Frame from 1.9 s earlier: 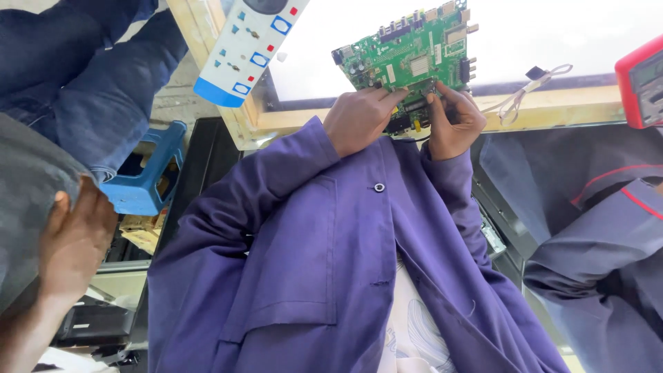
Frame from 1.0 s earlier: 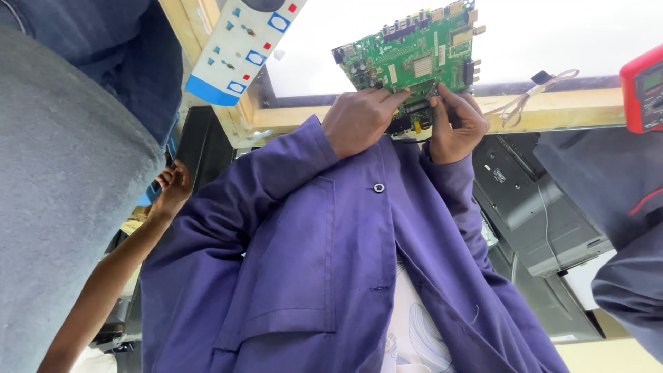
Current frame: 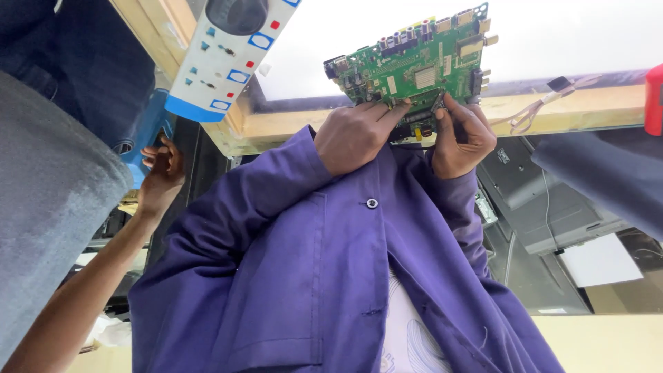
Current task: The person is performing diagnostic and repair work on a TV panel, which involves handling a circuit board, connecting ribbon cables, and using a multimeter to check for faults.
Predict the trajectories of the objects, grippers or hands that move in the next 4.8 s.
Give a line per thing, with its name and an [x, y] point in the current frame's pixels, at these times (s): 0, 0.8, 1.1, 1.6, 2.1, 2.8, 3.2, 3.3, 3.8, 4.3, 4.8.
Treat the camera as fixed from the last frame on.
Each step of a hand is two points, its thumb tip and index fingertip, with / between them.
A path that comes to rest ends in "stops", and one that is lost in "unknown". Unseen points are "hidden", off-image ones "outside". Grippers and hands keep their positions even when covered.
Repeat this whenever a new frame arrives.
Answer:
black display cable with white connector: [425, 146] [425, 147] [425, 146] [423, 145] [424, 141] [438, 138] [435, 136] [434, 136] [437, 136] [436, 141] [424, 156]
left hand: [388, 122]/[406, 106] [392, 122]/[410, 106] [393, 121]/[411, 106] [395, 120]/[412, 104] [397, 119]/[413, 102] [395, 117]/[412, 101] [393, 114]/[408, 99] [394, 114]/[408, 100] [395, 120]/[424, 93] [396, 121]/[421, 101] [389, 140]/[417, 122]
right hand: [435, 105]/[447, 95] [436, 104]/[447, 94] [436, 102]/[444, 93] [436, 96]/[443, 89] [424, 93]/[445, 90] [439, 94]/[448, 93] [443, 94]/[455, 101] [442, 94]/[454, 102] [441, 97]/[456, 105] [438, 97]/[450, 106] [431, 142]/[424, 140]

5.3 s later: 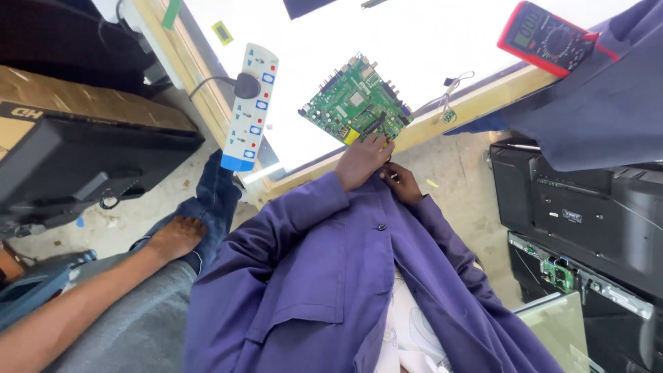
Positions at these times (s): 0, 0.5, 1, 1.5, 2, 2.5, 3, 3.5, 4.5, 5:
green TV main circuit board: [356, 107] [355, 103] [362, 103] [378, 99] stops
black display cable with white connector: [385, 155] [415, 167] [460, 176] [500, 76] [497, 30] outside outside outside [459, 12] [447, 19]
left hand: [381, 159]/[388, 146] [381, 149]/[377, 144] [382, 142]/[384, 131] outside outside outside outside outside outside outside
right hand: [380, 170]/[379, 167] [427, 185]/[432, 179] [525, 116]/[539, 70] [510, 11]/outside outside outside outside outside outside outside

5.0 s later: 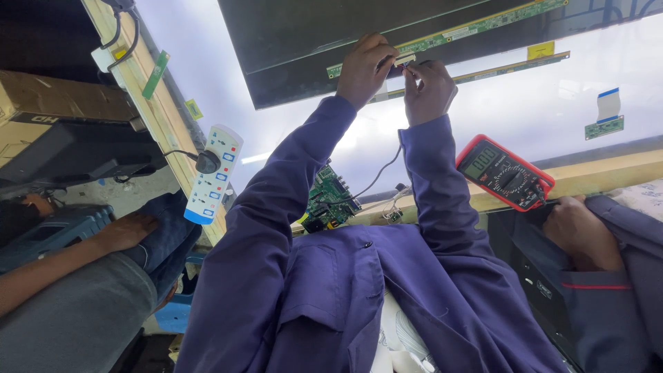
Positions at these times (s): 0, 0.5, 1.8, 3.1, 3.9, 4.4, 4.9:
black display cable with white connector: [394, 159] [394, 156] [396, 153] [402, 141] stops
left hand: [393, 58]/[394, 57] [394, 62]/[394, 58] [396, 65]/[393, 60] [395, 65]/[391, 66] stops

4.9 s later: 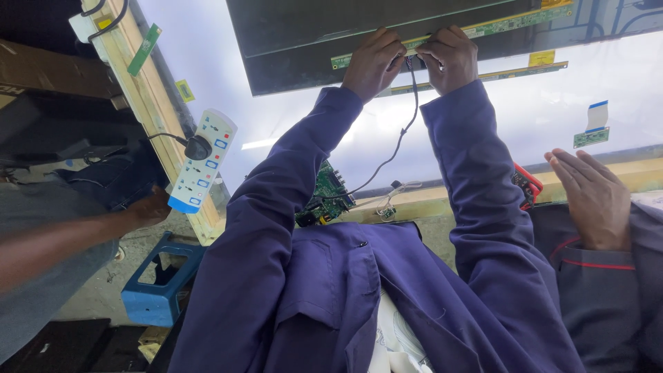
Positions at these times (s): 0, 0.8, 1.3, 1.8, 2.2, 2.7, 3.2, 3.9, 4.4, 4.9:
long narrow panel driver board: [453, 34] [391, 113] [391, 113] [391, 113] [391, 113] [391, 113] [391, 113] [437, 54] [442, 45] [446, 35]
left hand: [404, 56]/[399, 58] [313, 178]/[315, 167] [277, 231]/[279, 221] [271, 228]/[278, 219] [243, 310]/[263, 296] outside [302, 242]/[310, 223] [320, 175]/[326, 156] [325, 175]/[331, 159] [328, 181]/[333, 161]
right hand: [416, 45]/[416, 51] [414, 145]/[409, 133] [365, 195]/[358, 182] [361, 223]/[362, 205] [356, 217]/[357, 200] [340, 225]/[335, 209] [425, 136]/[423, 122] [452, 30]/[451, 24] [452, 25]/[453, 26] [452, 20]/[456, 25]

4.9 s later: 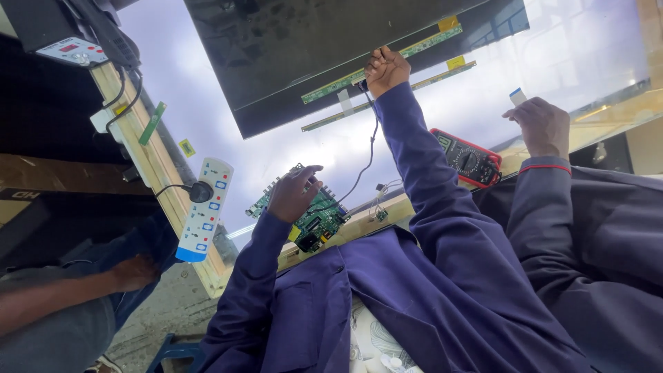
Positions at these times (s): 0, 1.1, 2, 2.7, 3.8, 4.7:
dark power cord with white connector: hidden hidden hidden [186, 195] [168, 301] [147, 326]
left hand: [319, 182]/[321, 168] [326, 214]/[327, 196] [284, 265]/[284, 270] [191, 195]/[183, 182] [147, 286]/[155, 289] [181, 340]/[187, 349]
right hand: [383, 50]/[387, 53] [444, 130]/[441, 113] [369, 164]/[359, 157] [312, 232]/[302, 224] [178, 317]/[174, 290] [160, 330]/[161, 327]

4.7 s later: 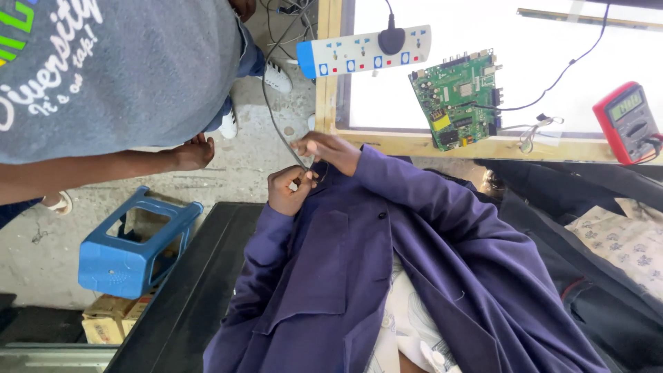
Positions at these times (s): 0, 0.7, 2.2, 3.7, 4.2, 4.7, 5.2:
dark power cord with white connector: [283, 137] [279, 146] [442, 197] [486, 182] [473, 173] stops
left hand: [313, 169]/[313, 182] [362, 177]/[364, 182] [431, 215]/[422, 201] [442, 95]/[441, 95] [458, 65]/[461, 57] stops
right hand: [308, 146]/[293, 146] [329, 176]/[328, 196] [377, 225]/[370, 219] [479, 175]/[470, 177] [469, 168]/[464, 167] stops

